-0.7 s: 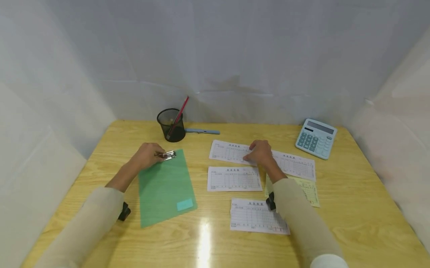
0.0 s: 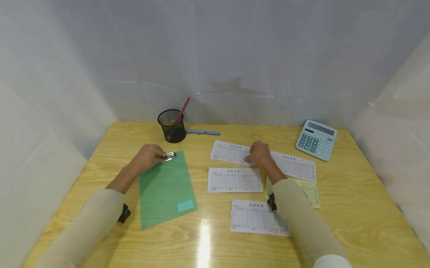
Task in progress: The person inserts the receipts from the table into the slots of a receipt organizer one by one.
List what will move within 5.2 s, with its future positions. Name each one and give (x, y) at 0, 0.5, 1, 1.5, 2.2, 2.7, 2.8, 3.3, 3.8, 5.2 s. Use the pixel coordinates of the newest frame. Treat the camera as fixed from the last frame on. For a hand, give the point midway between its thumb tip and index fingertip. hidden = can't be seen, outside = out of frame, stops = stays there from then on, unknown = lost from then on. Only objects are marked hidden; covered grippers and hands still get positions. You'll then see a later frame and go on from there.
green clipboard: (167, 188) (167, 190) (170, 194) stops
white receipt: (233, 153) (232, 155) (223, 152) (211, 150) (187, 177) (172, 182) (171, 181) (170, 179) (169, 176) (169, 173)
right hand: (242, 156) (241, 151) (228, 144) (210, 142) (196, 165) (186, 171) (184, 171) (182, 169) (182, 168) (190, 160)

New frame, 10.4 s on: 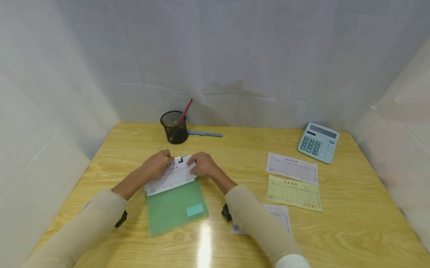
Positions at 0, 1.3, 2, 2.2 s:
right hand: (185, 168) (185, 165) (197, 158) (208, 158)

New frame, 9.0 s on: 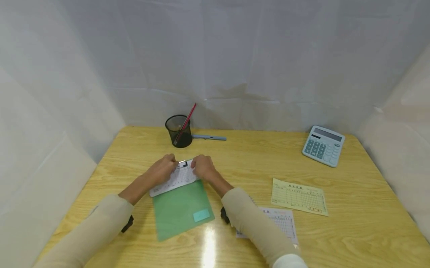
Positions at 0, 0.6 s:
right hand: (189, 169) (205, 168)

